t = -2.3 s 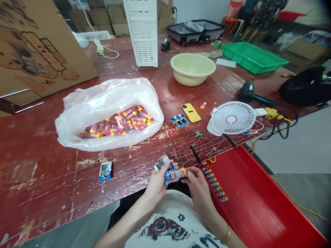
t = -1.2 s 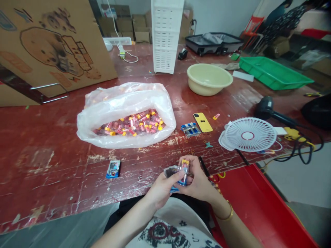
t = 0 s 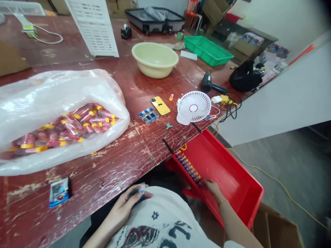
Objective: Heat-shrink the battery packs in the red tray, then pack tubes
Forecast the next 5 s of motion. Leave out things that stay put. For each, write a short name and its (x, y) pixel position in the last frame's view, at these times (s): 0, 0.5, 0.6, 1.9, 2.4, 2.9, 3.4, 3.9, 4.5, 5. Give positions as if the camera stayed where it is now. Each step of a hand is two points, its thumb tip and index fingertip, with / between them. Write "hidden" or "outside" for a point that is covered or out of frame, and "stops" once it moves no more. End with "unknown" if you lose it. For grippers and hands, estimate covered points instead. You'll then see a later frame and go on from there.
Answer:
bunch of blue shrink sleeves: (138, 195) (110, 190) (94, 197) (107, 180) (106, 183) (108, 172) (108, 172) (109, 172) (133, 188) (119, 192)
pink tube with yellow cap: hidden hidden hidden (109, 158) (114, 163) (118, 168) (124, 163) (121, 161) (209, 185) hidden
left hand: (144, 190)/(147, 188) (117, 184)/(120, 183) (99, 189)/(104, 187) (118, 181)/(117, 175) (116, 175)/(123, 170) (117, 162)/(125, 160) (120, 166)/(124, 165) (121, 165)/(126, 163) (142, 185)/(145, 181) (124, 189)/(130, 182)
right hand: (203, 176)/(203, 180) (177, 162)/(177, 158) (130, 162)/(123, 163) (114, 158)/(113, 153) (114, 158)/(119, 154) (118, 189)/(117, 159) (119, 179)/(121, 155) (119, 172)/(122, 157) (211, 172)/(212, 176) (202, 171)/(205, 169)

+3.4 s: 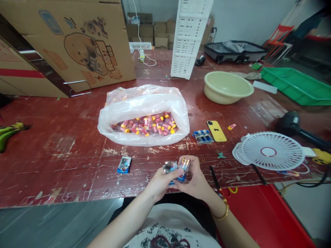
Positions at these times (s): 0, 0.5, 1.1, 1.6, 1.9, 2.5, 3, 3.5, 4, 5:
bunch of blue shrink sleeves: (170, 169) (171, 169) (177, 194) (168, 190) (139, 184) (125, 181) (132, 178) (159, 171) (160, 172) (165, 175)
pink tube with yellow cap: (184, 169) (183, 166) outside hidden hidden hidden hidden hidden hidden hidden
pink tube with yellow cap: hidden hidden hidden hidden hidden (129, 145) (135, 149) (183, 159) (171, 155) (178, 173)
left hand: (183, 171)/(181, 171) (185, 170)/(183, 169) (188, 199)/(187, 196) (176, 191)/(175, 188) (147, 181)/(148, 181) (130, 176)/(134, 175) (137, 171)/(141, 171) (167, 171)/(165, 170) (172, 177)/(167, 174) (179, 176)/(178, 176)
right hand: (175, 180)/(183, 161) (180, 175)/(184, 163) (268, 245)/outside (255, 234)/(259, 233) (155, 163)/(147, 161) (131, 148)/(130, 146) (136, 152)/(138, 148) (184, 157)/(188, 149) (173, 157)/(175, 154) (168, 183)/(178, 166)

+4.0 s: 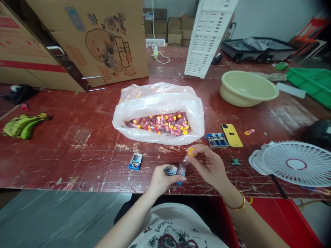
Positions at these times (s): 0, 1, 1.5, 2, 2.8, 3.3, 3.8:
white plastic bag of tubes: (159, 116) (159, 116) (159, 116) (159, 116) (159, 116) (159, 116) (166, 120)
bunch of blue shrink sleeves: (173, 172) (179, 176) (181, 177) (194, 191) (192, 188) (132, 142) (133, 126)
pink tube with yellow cap: (188, 157) (193, 176) (195, 178) (230, 192) hidden hidden hidden
left hand: (186, 179)/(179, 175) (194, 179)/(192, 178) (196, 181)/(194, 180) (205, 185)/(204, 185) (205, 189)/(201, 187) (140, 145)/(138, 135) (134, 129)/(135, 124)
right hand: (190, 159)/(192, 156) (181, 184)/(192, 169) (183, 186)/(194, 170) (242, 188)/(239, 188) unknown

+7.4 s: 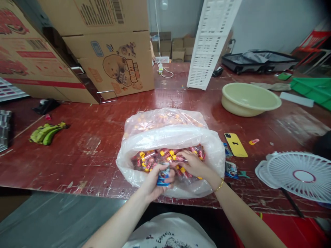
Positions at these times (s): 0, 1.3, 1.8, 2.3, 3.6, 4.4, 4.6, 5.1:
bunch of blue shrink sleeves: (164, 177) (184, 177) (184, 172) (186, 178) (200, 205) (181, 178) (184, 180) (183, 181)
pink tube with yellow cap: hidden (206, 159) (197, 173) (205, 172) outside hidden hidden hidden
pink tube with yellow cap: hidden hidden hidden hidden hidden (205, 165) (203, 167) (197, 172)
left hand: (167, 167)/(174, 166) (199, 183)/(191, 183) (197, 167)/(198, 172) (201, 176)/(198, 177) (213, 212)/(206, 208) (196, 186)/(189, 182) (200, 190)/(191, 184) (199, 185)/(193, 184)
right hand: (181, 161)/(177, 156) (200, 161)/(205, 159) (186, 191)/(193, 166) (191, 187)/(200, 168) unknown

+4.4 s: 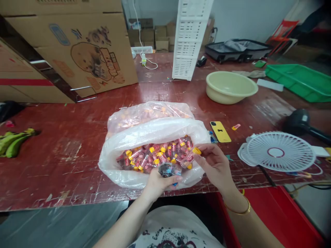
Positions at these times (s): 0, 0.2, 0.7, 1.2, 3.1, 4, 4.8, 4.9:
bunch of blue shrink sleeves: (169, 172) (172, 173) (171, 174) (173, 170) (186, 200) (170, 173) stops
pink tube with yellow cap: (190, 156) (187, 158) (183, 164) (187, 170) outside hidden hidden hidden
pink tube with yellow cap: hidden hidden hidden hidden hidden (191, 155) (190, 156) (185, 162)
left hand: (183, 178)/(177, 175) (187, 181)/(179, 176) (185, 177)/(181, 176) (189, 173)/(188, 174) (199, 209)/(194, 204) (183, 178)/(180, 174) (186, 179)/(179, 176) (186, 180)/(180, 176)
right hand: (195, 157)/(198, 150) (191, 160)/(192, 156) (187, 158)/(188, 157) (176, 185)/(186, 166) unknown

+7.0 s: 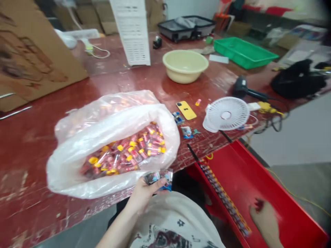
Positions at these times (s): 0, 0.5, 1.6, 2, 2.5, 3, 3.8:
bunch of blue shrink sleeves: (159, 180) (135, 172) (138, 167) (140, 169) (168, 201) (161, 188) (142, 163)
pink tube with yellow cap: hidden (149, 150) (153, 161) (157, 162) (208, 204) (252, 239) hidden
left hand: (166, 178)/(166, 174) (143, 167)/(145, 167) (150, 161)/(155, 160) (155, 166)/(156, 162) (178, 203)/(180, 203) (169, 189)/(169, 186) (147, 160)/(149, 158)

